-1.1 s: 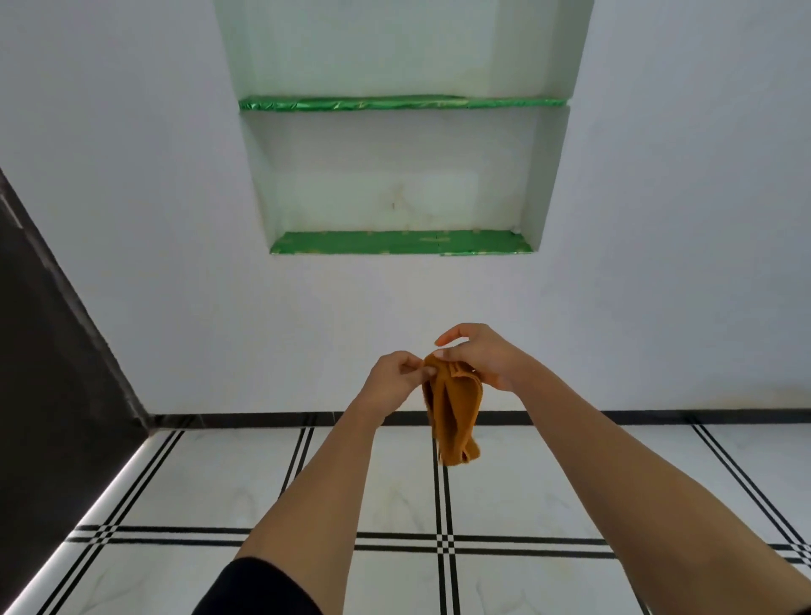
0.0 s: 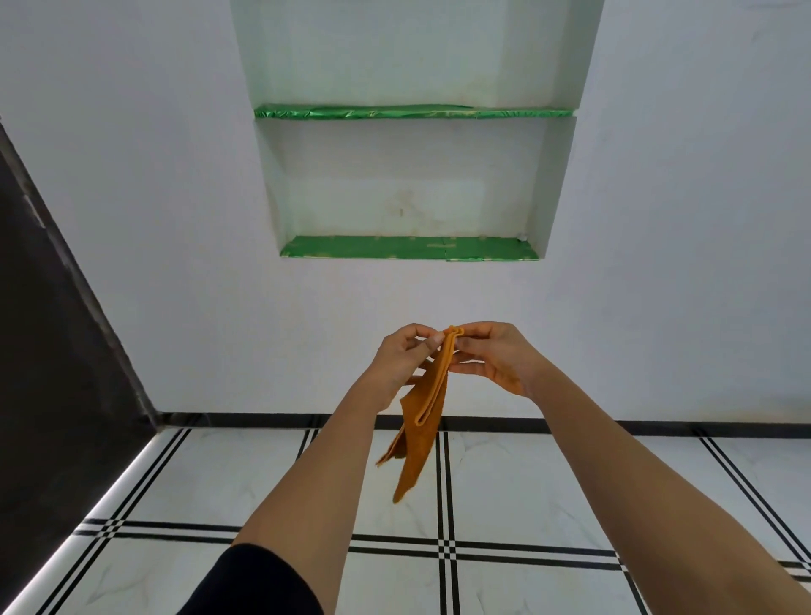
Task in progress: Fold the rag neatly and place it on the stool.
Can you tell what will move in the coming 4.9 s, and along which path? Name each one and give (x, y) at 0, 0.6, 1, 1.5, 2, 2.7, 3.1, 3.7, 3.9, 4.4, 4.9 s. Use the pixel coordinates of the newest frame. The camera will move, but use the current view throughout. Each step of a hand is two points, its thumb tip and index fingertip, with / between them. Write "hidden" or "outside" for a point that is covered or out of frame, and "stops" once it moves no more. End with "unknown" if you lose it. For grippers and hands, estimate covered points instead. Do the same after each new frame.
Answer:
orange rag: (423, 408) (427, 408) (446, 465) (421, 445) (429, 423) (437, 391) (431, 429) (420, 355) (428, 342) (417, 353) (412, 348)
left hand: (441, 333)/(441, 336) (363, 351)/(357, 353) (406, 385)/(399, 382) (434, 360)/(430, 359) (419, 341)/(423, 337) (383, 340)/(428, 367) (416, 400)/(407, 394) (390, 320)/(386, 328) (386, 291)/(385, 296) (388, 327)/(365, 307) (386, 335)/(376, 335)
right hand: (453, 341)/(444, 335) (501, 379)/(509, 381) (452, 379)/(460, 381) (445, 386)/(425, 369) (431, 394)/(439, 378) (462, 333)/(462, 356) (462, 404)/(465, 377) (459, 328)/(464, 329) (454, 309)/(458, 303) (451, 323)/(454, 300) (440, 339)/(441, 320)

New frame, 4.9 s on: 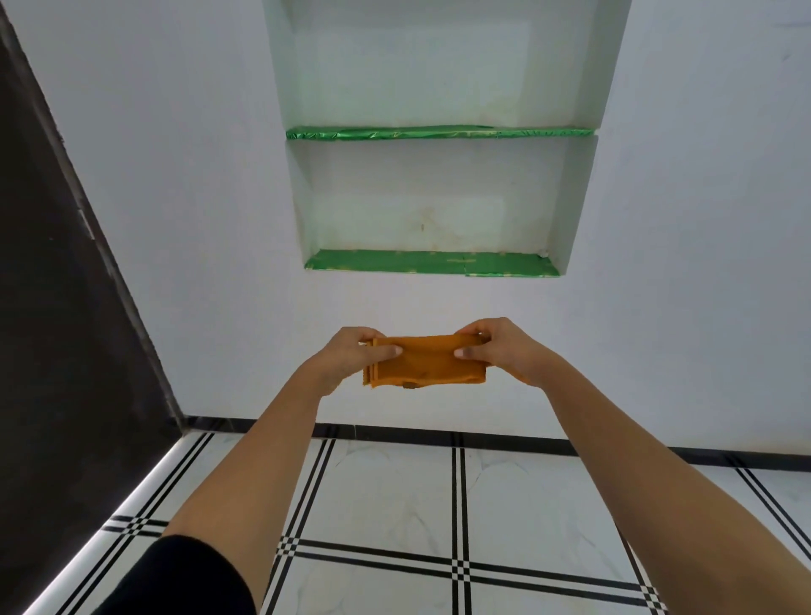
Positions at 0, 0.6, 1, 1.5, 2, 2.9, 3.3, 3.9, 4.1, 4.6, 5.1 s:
orange rag: (426, 360) (434, 375) (433, 375) (443, 378) (493, 408) outside outside outside hidden hidden hidden
left hand: (401, 346)/(392, 346) (425, 325)/(408, 312) (401, 339)/(393, 343) (392, 348)/(398, 357) (446, 367)/(452, 377) outside outside outside unknown
right hand: (454, 351)/(455, 333) (425, 365)/(428, 350) (427, 355)/(433, 343) (436, 362)/(458, 351) (485, 394)/(511, 387) outside outside unknown

